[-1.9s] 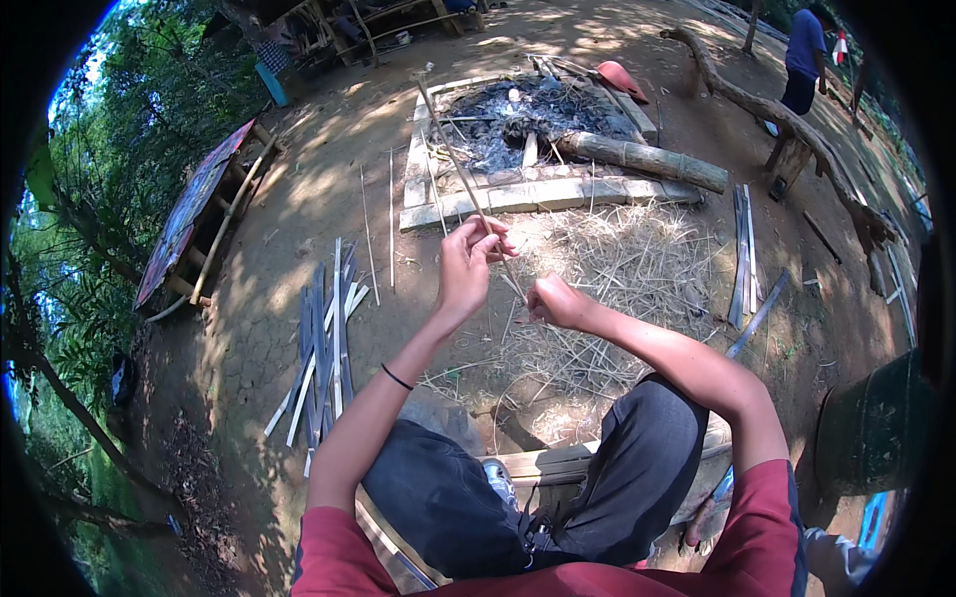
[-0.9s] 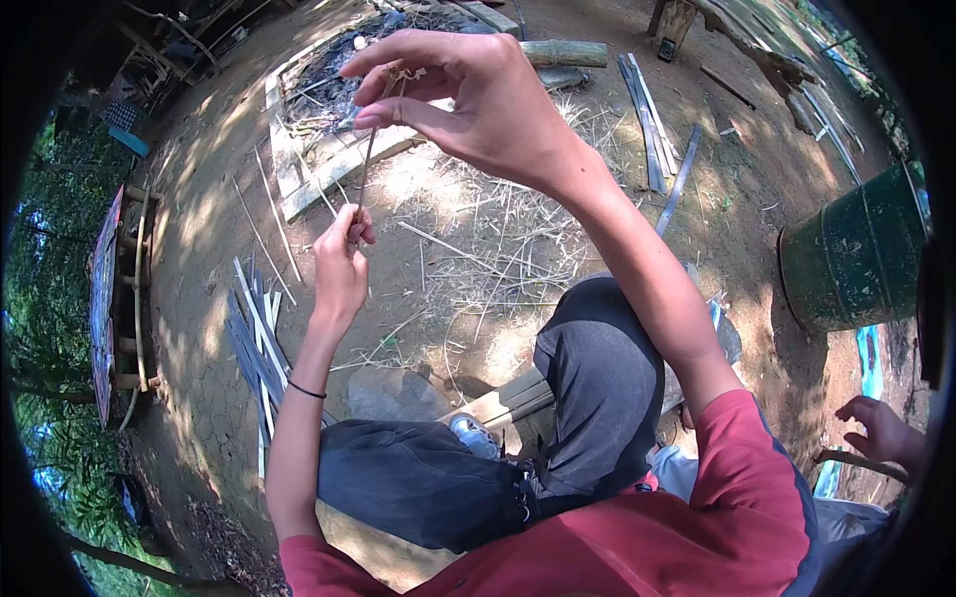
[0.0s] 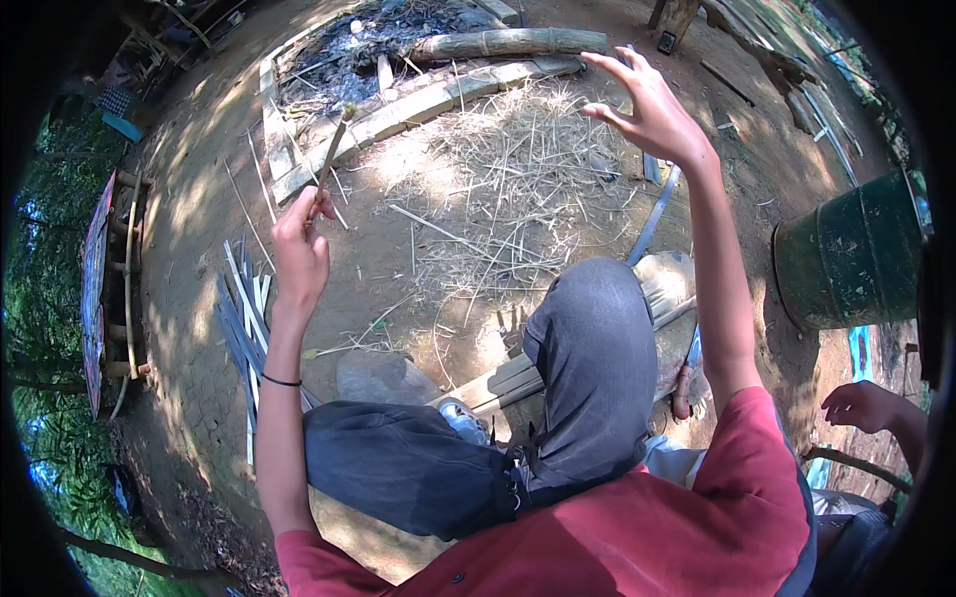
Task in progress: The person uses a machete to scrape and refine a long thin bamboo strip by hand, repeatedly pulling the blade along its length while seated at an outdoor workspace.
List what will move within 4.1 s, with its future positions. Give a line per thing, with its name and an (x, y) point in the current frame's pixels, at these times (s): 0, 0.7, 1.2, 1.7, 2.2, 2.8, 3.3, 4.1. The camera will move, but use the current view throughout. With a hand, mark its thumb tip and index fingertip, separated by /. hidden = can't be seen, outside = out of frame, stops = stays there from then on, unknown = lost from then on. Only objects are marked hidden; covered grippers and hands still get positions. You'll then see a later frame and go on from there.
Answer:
long thin bamboo strip: (324, 172) (317, 181) (303, 177) (310, 185) (312, 169) (316, 162) (328, 170) (313, 143)
machete with reddish handle: (693, 354) (695, 350) (694, 341) (534, 238) (446, 233) (691, 87) (680, 98) (433, 235)
left hand: (307, 230)/(321, 199) (303, 171)/(306, 164) (307, 171)/(308, 166) (327, 168)/(329, 171) (266, 136)/(304, 164) (274, 120)/(324, 159) (298, 115)/(329, 148) (284, 90)/(319, 133)
right hand: (589, 101)/(591, 52) (683, 355)/(710, 355) (683, 347)/(693, 356) (544, 260)/(546, 267) (456, 257)/(461, 264) (679, 90)/(683, 93) (665, 87)/(666, 91) (444, 247)/(437, 236)

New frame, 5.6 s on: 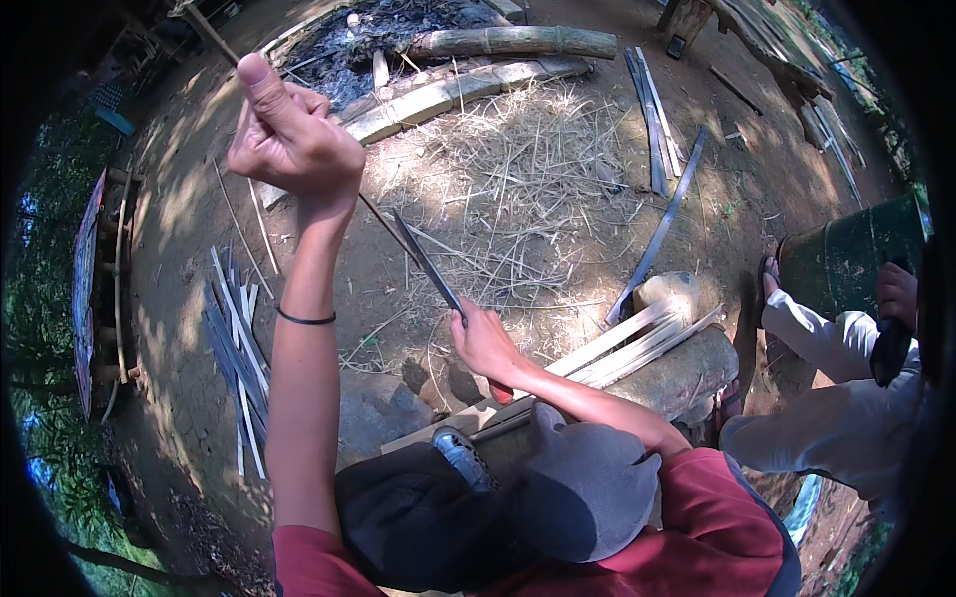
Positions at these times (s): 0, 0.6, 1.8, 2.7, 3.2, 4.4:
long thin bamboo strip: (306, 134) (331, 128) (356, 153) (382, 145) (400, 141) (410, 134)
machete with reddish handle: (445, 291) (470, 301) (489, 291) (475, 268) (483, 285) (500, 305)
left hand: (246, 69)/(311, 125) (258, 46)/(305, 105) (279, 78)/(327, 170) (299, 74)/(357, 152) (321, 63)/(375, 151) (343, 45)/(387, 136)
right hand: (456, 315)/(458, 311) (480, 321)/(479, 319) (507, 319)/(506, 324) (492, 306)/(489, 306) (498, 320)/(496, 317) (510, 326)/(510, 329)

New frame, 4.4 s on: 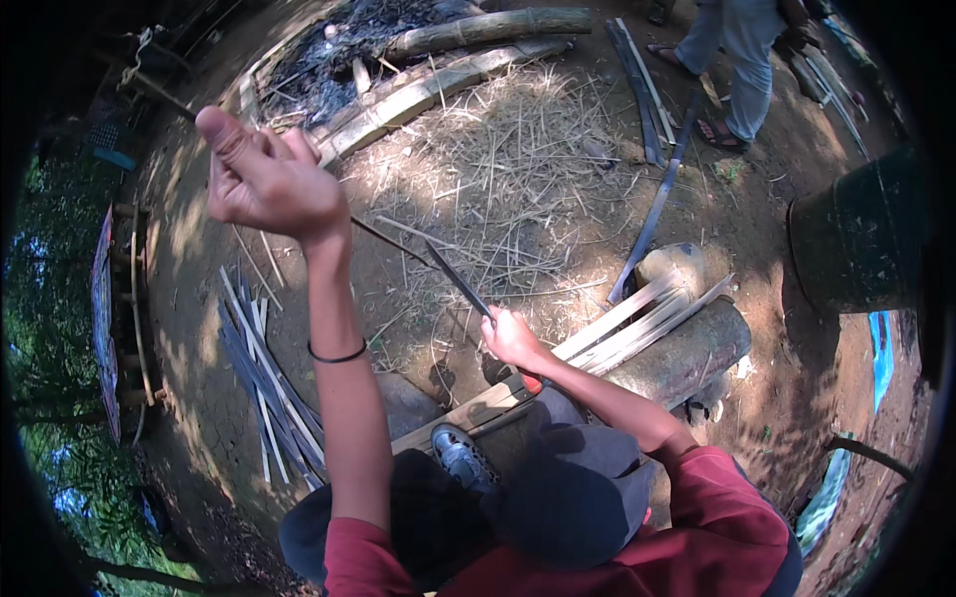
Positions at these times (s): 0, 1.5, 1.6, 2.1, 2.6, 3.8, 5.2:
long thin bamboo strip: (276, 172) (249, 166) (236, 168) (243, 174) (274, 143) (254, 190) (284, 163)
machete with reddish handle: (475, 298) (449, 283) (438, 270) (424, 282) (420, 260) (406, 243) (461, 288)
left hand: (196, 125)/(263, 178) (189, 120)/(244, 168) (175, 124)/(234, 167) (171, 135)/(230, 168) (209, 87)/(264, 135) (167, 173)/(248, 194) (189, 142)/(262, 172)
right hand: (487, 319)/(490, 321) (468, 305)/(475, 308) (458, 298)/(464, 304) (446, 316)/(447, 314) (442, 292)/(444, 297) (429, 287)/(434, 291) (469, 305)/(474, 308)

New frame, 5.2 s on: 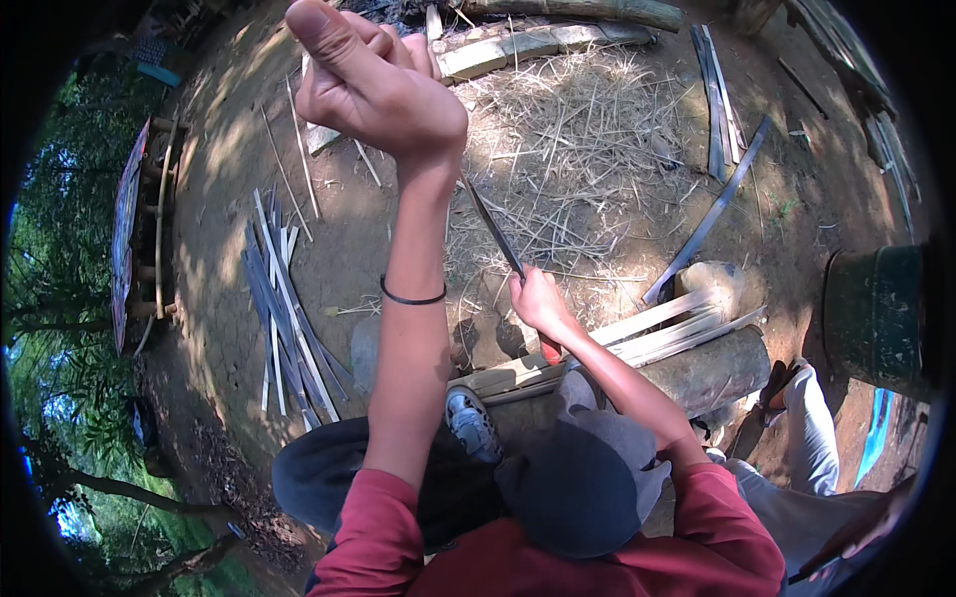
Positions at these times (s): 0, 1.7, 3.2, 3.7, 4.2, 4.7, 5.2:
long thin bamboo strip: (381, 82) (341, 129) (64, 172) (147, 66) (428, 73) (289, 223) (278, 226)
machete with reddish handle: (508, 257) (465, 225) hidden hidden hidden (698, 202) (513, 235)
left hand: (267, 31)/(346, 88) (214, 68)/(303, 99) unknown
right hand: (514, 275)/(517, 279) (485, 260)/(487, 259) unknown

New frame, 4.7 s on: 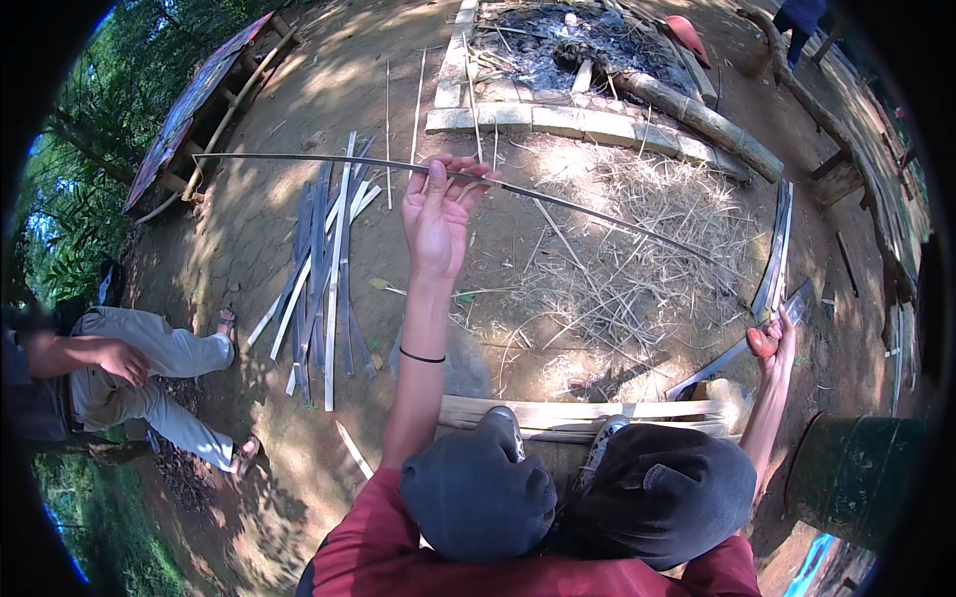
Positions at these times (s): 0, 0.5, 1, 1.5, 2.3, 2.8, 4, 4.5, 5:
long thin bamboo strip: (485, 179) (480, 174) (492, 175) (494, 159) (371, 176) (268, 294) (243, 317) (261, 320) (259, 316)
machete with reddish handle: (768, 331) (649, 297) (608, 297) (629, 291) (672, 261) (467, 270) (418, 337) (469, 279) (437, 298)
left hand: (440, 165)/(458, 158) (479, 169)/(494, 177) (494, 163)/(505, 181) (500, 171)/(519, 182) (386, 196)/(407, 211) (230, 272)/(270, 283) (196, 323)/(246, 326) (201, 324)/(261, 331) (198, 329)/(263, 325)
right hand: (787, 305)/(784, 312) (642, 318)/(637, 321) (605, 317)/(610, 329) (623, 317)/(627, 325) (659, 293)/(672, 304) (480, 297)/(494, 307) (431, 355)/(439, 372) (481, 305)/(485, 328) (457, 324)/(459, 341)

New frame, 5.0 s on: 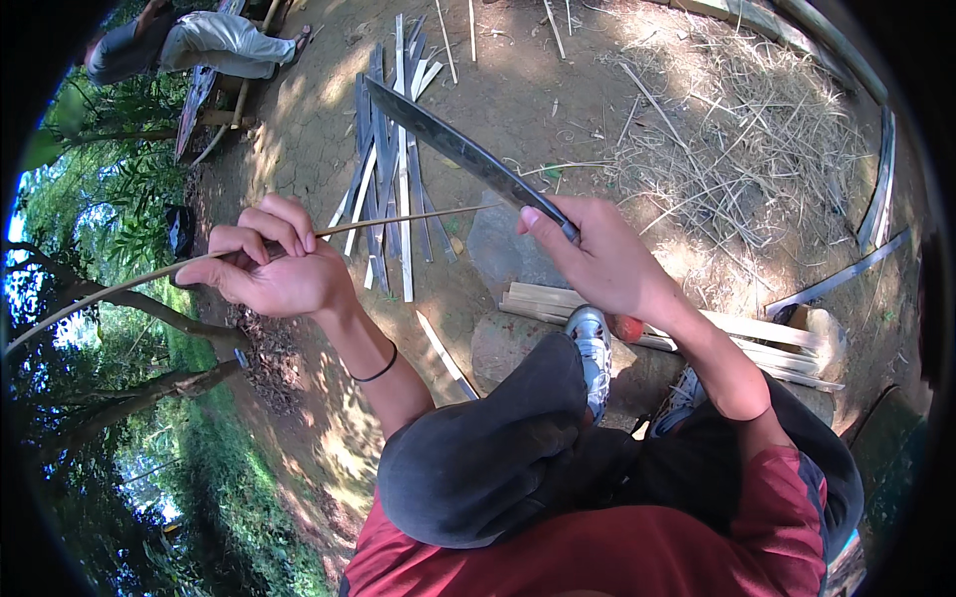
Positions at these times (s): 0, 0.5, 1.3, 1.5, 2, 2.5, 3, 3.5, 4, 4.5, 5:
long thin bamboo strip: (254, 248) (267, 234) (265, 277) (259, 280) (263, 282) (261, 274) (269, 285) (181, 295) (172, 228) outside (428, 8)
machete with reddish handle: (500, 179) (466, 245) (451, 267) (441, 275) (408, 286) (435, 265) (400, 282) (432, 189) (436, 170) (563, 97) (575, 103)
left hand: (184, 288)/(261, 256) (198, 272)/(280, 246) (175, 336)/(248, 299) (180, 335)/(254, 300) (182, 335)/(258, 299) (181, 336)/(266, 295) (186, 339)/(267, 304) (189, 309)/(277, 281) (198, 253)/(282, 244) (151, 249)/(218, 115) (248, 248)/(313, 153)
right hand: (528, 213)/(534, 234) (486, 271)/(494, 280) (479, 296)/(485, 293) (478, 310)/(487, 308) (463, 323)/(471, 311) (471, 313)/(479, 294) (456, 316)/(468, 308) (468, 245)/(480, 241) (456, 243)/(464, 248) (545, 139)/(549, 169) (545, 149)/(550, 179)

